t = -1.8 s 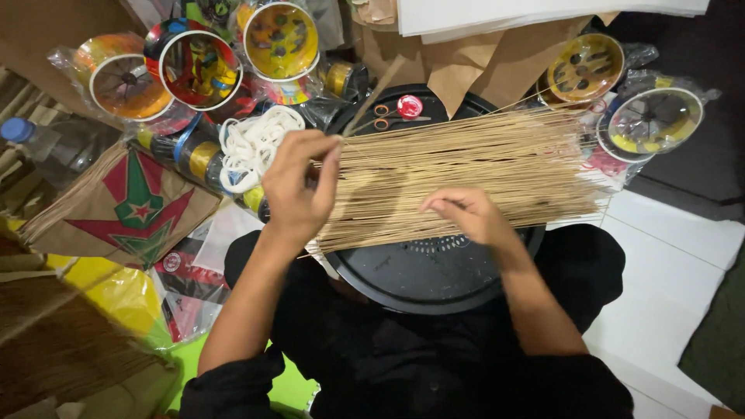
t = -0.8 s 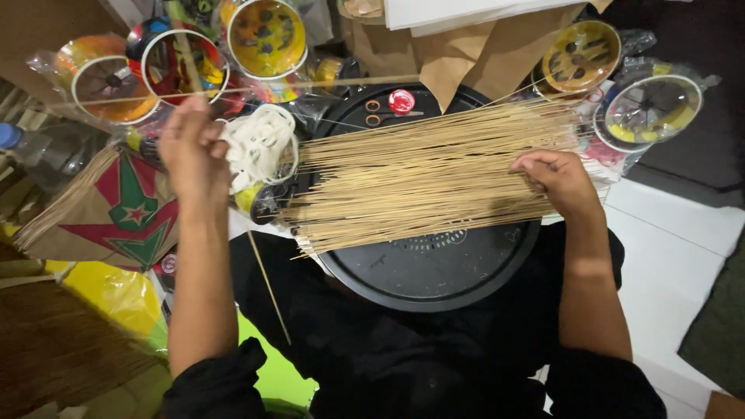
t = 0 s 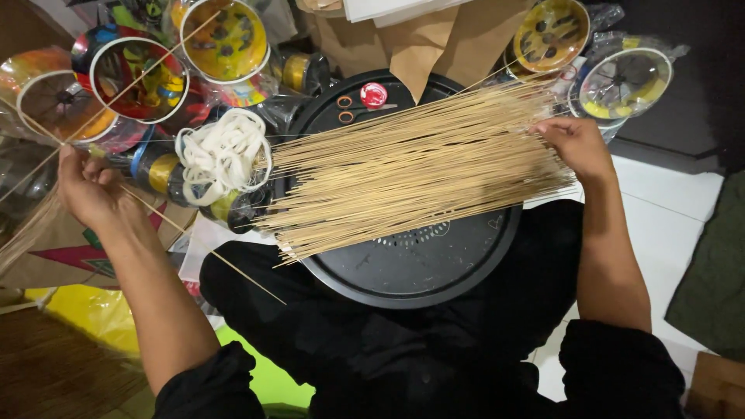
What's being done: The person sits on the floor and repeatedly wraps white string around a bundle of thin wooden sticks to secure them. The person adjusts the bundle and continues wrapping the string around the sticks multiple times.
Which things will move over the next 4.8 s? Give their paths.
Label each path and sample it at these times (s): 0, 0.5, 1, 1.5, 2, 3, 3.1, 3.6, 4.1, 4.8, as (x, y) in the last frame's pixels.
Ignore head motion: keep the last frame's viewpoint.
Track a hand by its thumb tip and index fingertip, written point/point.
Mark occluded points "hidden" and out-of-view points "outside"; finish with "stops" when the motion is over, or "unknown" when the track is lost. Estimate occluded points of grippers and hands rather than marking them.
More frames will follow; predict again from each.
crossed bamboo stick frame: (67, 144) (50, 158) (23, 185) (139, 116) (347, 153) (378, 172) (376, 173) (401, 167) (391, 168) (405, 173)
thin white string: (314, 135) (319, 140) (310, 155) (331, 160) (359, 166) (391, 167) (390, 169) (410, 184) (405, 177) (414, 125)
left hand: (67, 152)/(64, 144) (46, 163)/(52, 163) (21, 193)/(22, 190) (134, 126)/(131, 120) (343, 156)/(345, 150) (377, 173)/(378, 169) (376, 173)/(377, 169) (401, 169)/(401, 164) (392, 167)/(391, 164) (408, 170)/(406, 167)
right hand: (539, 128)/(532, 129) (556, 122)/(548, 121) (577, 128)/(572, 122) (467, 130)/(461, 96) (360, 175)/(350, 143) (417, 162)/(397, 165) (415, 166)/(397, 168) (418, 199)/(412, 186) (422, 182)/(410, 184) (422, 127)/(414, 109)

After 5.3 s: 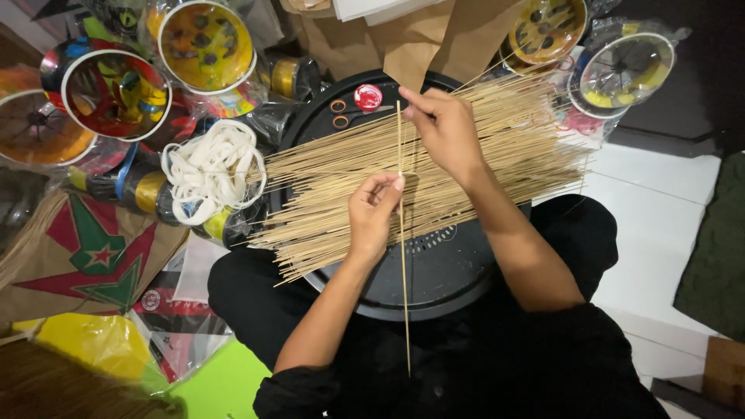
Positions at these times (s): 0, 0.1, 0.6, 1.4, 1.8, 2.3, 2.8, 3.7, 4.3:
crossed bamboo stick frame: (400, 180) (402, 180) (401, 183) (387, 177) (387, 176) (387, 176) (384, 174) (393, 177) (364, 167)
thin white string: (404, 122) (404, 122) (401, 127) hidden hidden hidden hidden (403, 134) (439, 128)
left hand: (402, 182)/(400, 178) (403, 182)/(401, 178) (402, 183)/(400, 179) (388, 177)/(387, 173) (387, 179)/(384, 175) (387, 176)/(382, 173) (384, 175)/(381, 171) (394, 182)/(394, 177) (365, 170)/(364, 164)
right hand: (409, 112)/(399, 91) (407, 118)/(396, 95) (405, 126)/(392, 95) (383, 209)/(376, 206) (365, 244)/(352, 248) (318, 241)/(308, 253) (354, 223)/(347, 222) (415, 124)/(401, 83) (515, 109)/(500, 96)

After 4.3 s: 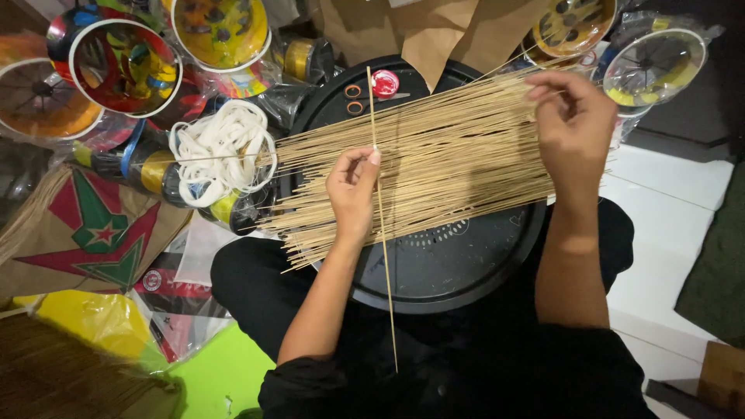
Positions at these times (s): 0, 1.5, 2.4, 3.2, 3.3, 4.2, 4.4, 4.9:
crossed bamboo stick frame: (376, 156) (371, 154) (355, 151) (373, 150) (378, 152) (397, 157) (398, 159) (387, 156)
thin white string: (456, 119) (392, 169) (401, 177) (390, 161) (393, 164) (401, 114) (401, 115) hidden
left hand: (376, 159)/(375, 153) (372, 155)/(370, 150) (354, 154)/(352, 149) (372, 155)/(369, 149) (378, 155)/(375, 149) (397, 164)/(397, 160) (397, 165)/(397, 161) (386, 161)/(384, 156)
right hand: (537, 101)/(522, 87) (406, 186)/(399, 180) (442, 198)/(436, 196) (406, 175)/(397, 171) (410, 175)/(400, 169) (401, 102)/(400, 65) (401, 102)/(397, 66) (397, 144)/(381, 127)

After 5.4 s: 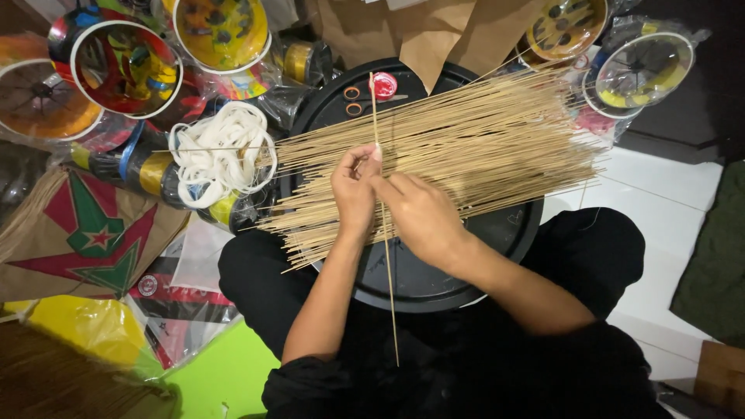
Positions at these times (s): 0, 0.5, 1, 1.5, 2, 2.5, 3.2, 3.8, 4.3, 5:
thin white string: hidden hidden (329, 203) (361, 171) (390, 142) (396, 161) (405, 188) (390, 146) stops
right hand: (394, 194)/(374, 181) (338, 211)/(322, 212) (305, 226)/(290, 228) (382, 216)/(365, 202) (401, 142)/(399, 139) (405, 165)/(402, 149) (432, 208)/(447, 204) (398, 149)/(394, 149) (395, 152)/(394, 150) (391, 149)/(397, 151)

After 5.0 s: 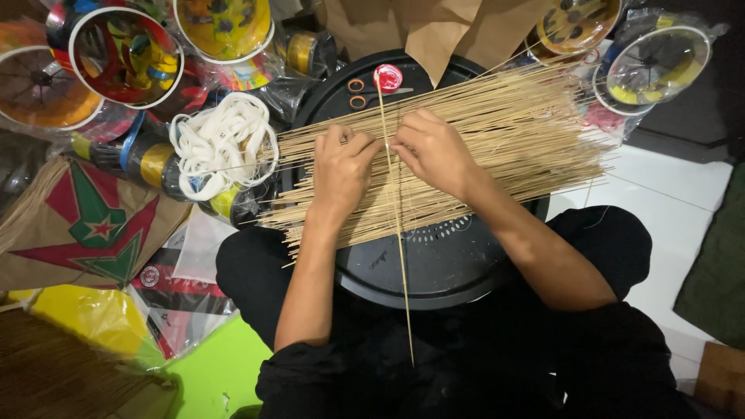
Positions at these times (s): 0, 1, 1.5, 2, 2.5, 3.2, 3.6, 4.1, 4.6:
left hand: (374, 144)/(384, 147) (378, 139)/(386, 136) (379, 132)/(386, 133) (382, 135)/(384, 136) (380, 134)/(384, 131) (395, 152)/(401, 155) (389, 150)/(396, 150) (386, 146)/(394, 144) (378, 143)/(387, 140)
right hand: (395, 145)/(401, 147) (394, 136)/(401, 143) (397, 135)/(397, 133) (398, 136)/(394, 134) (398, 133)/(393, 131) (398, 129)/(394, 126) (396, 128)/(392, 121) (409, 158)/(401, 144) (414, 170)/(401, 166)

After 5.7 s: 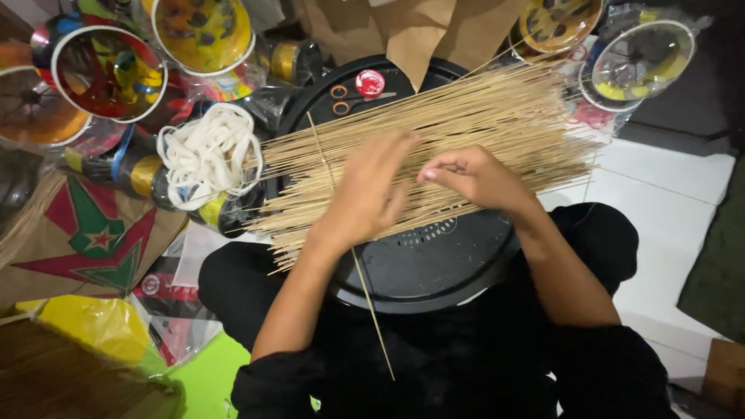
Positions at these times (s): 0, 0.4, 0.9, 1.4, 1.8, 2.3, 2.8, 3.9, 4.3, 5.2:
thin white string: (417, 175) (418, 173) (426, 176) (400, 165) (384, 159) (377, 153) (373, 148) (472, 184) (481, 181) (472, 137)
left hand: (398, 181)/(410, 140) (369, 166)/(378, 172) (392, 174)/(388, 129) (315, 146)/(331, 165) (250, 133)/(275, 147) (217, 138)/(249, 148) (202, 142)/(232, 152) (442, 202)/(446, 157) (428, 201)/(436, 194) (331, 147)/(336, 145)
right hand: (432, 178)/(422, 179) (465, 180)/(457, 185) (459, 186)/(450, 189) (476, 183)/(467, 187) (483, 178)/(473, 178) (512, 170)/(511, 163) (526, 158)/(524, 153) (485, 183)/(482, 180) (532, 165)/(529, 164) (613, 123)/(608, 120)

